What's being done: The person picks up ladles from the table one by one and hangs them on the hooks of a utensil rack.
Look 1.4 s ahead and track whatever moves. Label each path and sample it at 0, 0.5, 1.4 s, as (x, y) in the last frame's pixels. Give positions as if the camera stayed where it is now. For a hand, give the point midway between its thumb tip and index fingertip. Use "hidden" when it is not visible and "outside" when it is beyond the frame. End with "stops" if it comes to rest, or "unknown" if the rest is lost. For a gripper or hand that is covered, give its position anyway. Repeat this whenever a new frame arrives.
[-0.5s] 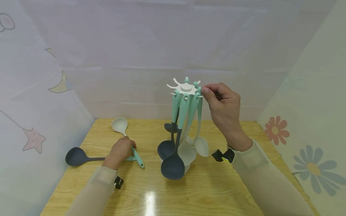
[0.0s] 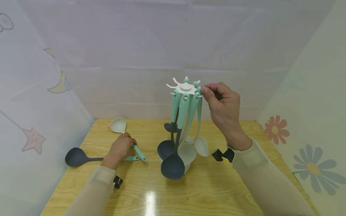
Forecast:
white ladle with mint handle: (129, 139) (129, 135) (141, 127)
left hand: (138, 148) (140, 139) (147, 123)

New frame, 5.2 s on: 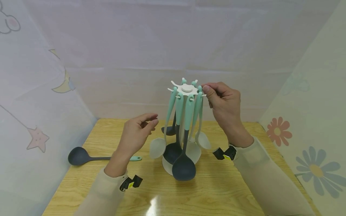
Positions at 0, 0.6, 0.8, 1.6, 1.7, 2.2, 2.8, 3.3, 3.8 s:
dark ladle with mint handle: (101, 158) (101, 158) (101, 158) (103, 158) (103, 158) (103, 158) (105, 155) (115, 144) (123, 137)
left hand: (161, 118) (137, 138) (132, 148) (121, 157) (121, 158) (119, 159) (123, 155) (127, 141) (133, 133)
right hand: (207, 87) (207, 87) (207, 87) (207, 87) (207, 87) (207, 88) (206, 87) (207, 86) (206, 94)

